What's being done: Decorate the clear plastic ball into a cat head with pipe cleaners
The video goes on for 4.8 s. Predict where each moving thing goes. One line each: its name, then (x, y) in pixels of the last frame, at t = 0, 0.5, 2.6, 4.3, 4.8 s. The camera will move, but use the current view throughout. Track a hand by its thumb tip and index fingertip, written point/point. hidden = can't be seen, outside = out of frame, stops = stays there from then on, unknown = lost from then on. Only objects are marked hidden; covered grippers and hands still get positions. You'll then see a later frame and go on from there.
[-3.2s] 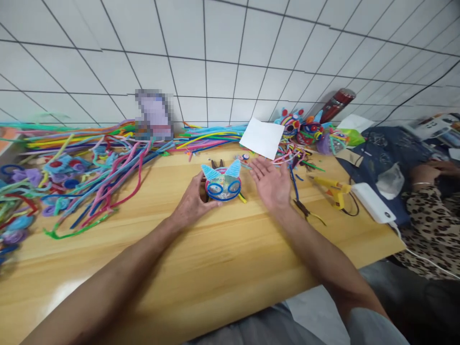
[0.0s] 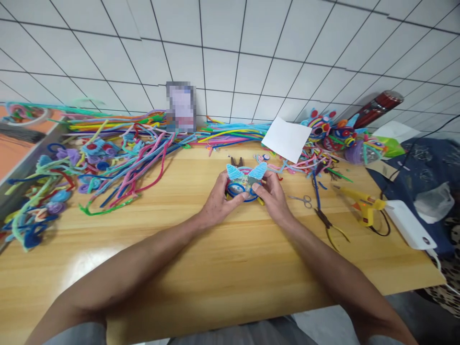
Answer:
right hand: (252, 183)/(254, 174) (253, 184)/(254, 173) (242, 198)/(255, 169) stops

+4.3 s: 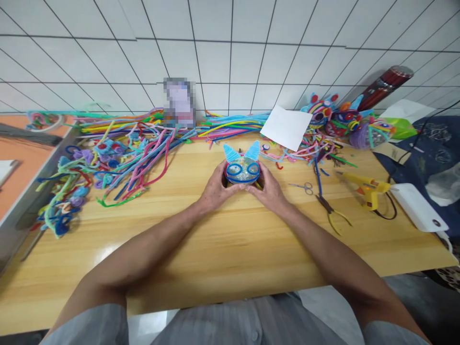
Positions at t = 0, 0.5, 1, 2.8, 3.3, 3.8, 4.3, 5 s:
right hand: (243, 187)/(254, 159) (242, 187)/(254, 159) (241, 188)/(252, 160) (387, 144)/(313, 116) unknown

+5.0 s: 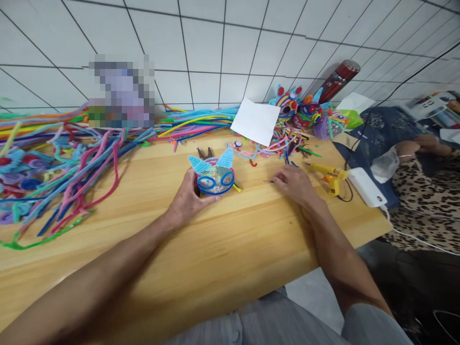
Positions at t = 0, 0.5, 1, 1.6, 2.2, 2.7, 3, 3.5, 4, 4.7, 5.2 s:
left hand: (222, 197)/(205, 173) (221, 196)/(206, 172) (222, 198)/(206, 168) (222, 197)/(206, 166) (223, 199)/(203, 162) (222, 198)/(204, 161) (222, 197)/(204, 160) (222, 195)/(205, 161) (219, 194)/(204, 160) (217, 187)/(208, 161) (218, 188)/(211, 162)
right hand: (275, 177)/(275, 180) (259, 178)/(258, 179) (273, 171)/(272, 168) (271, 172)/(267, 172) (270, 172)/(267, 173) (270, 173)/(268, 173) (270, 173)/(267, 174) (269, 174)/(267, 175) (269, 174)/(267, 174) (245, 181)/(240, 184) (230, 177)/(225, 182)

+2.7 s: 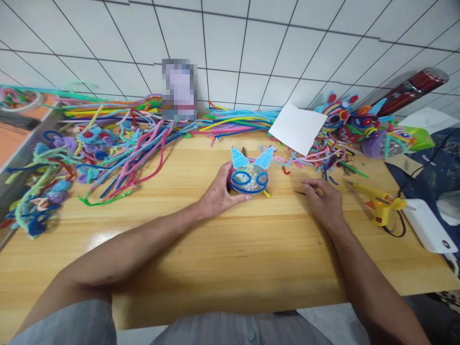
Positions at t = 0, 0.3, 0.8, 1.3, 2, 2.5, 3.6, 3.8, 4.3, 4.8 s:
left hand: (252, 200)/(239, 160) (252, 199)/(239, 159) (252, 197)/(239, 160) (251, 195)/(239, 160) (250, 188)/(244, 161) (251, 189)/(247, 162) (252, 193)/(249, 164) (253, 194)/(249, 164) (253, 194)/(250, 164) (251, 190)/(245, 162)
right hand: (304, 184)/(300, 184) (304, 185)/(300, 184) (303, 185)/(299, 186) (303, 186)/(299, 185) (281, 188)/(276, 190) (264, 181)/(260, 185) (266, 182)/(262, 187) (267, 182)/(262, 187) (267, 182)/(263, 188) (261, 181)/(262, 182)

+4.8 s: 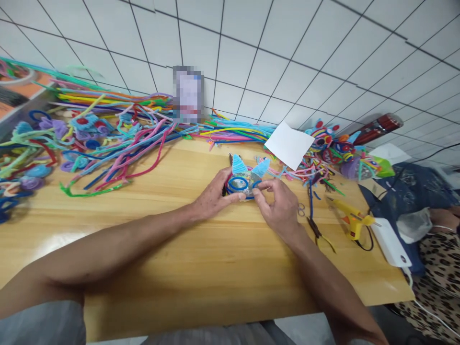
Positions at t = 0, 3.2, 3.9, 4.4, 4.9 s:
yellow hot glue gun: hidden hidden (361, 220) (361, 212) (340, 180)
left hand: (246, 196)/(242, 169) (244, 206)/(234, 165) (248, 204)/(239, 164) (251, 198)/(243, 172) (249, 198)/(241, 172)
right hand: (257, 188)/(258, 189) (309, 320)/(302, 317) (343, 220)/(354, 224) (346, 213)/(348, 218) (311, 188)/(310, 183)

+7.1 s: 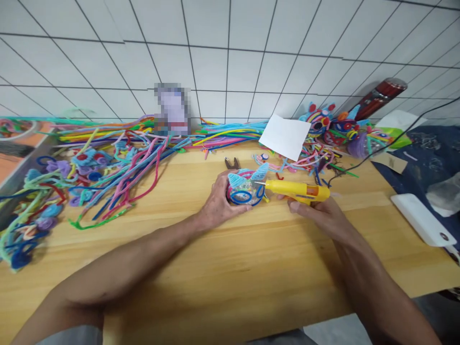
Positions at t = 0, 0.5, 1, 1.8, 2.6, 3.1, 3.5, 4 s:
yellow hot glue gun: (297, 192) (297, 191) (295, 201) (281, 219) (276, 219) (277, 218) (278, 218) (281, 214)
right hand: (286, 204)/(281, 199) (285, 204)/(280, 196) (289, 213)/(283, 207) (286, 224)/(274, 213) (282, 222)/(271, 217) (282, 220)/(274, 217) (281, 221)/(274, 217) (282, 220)/(277, 214)

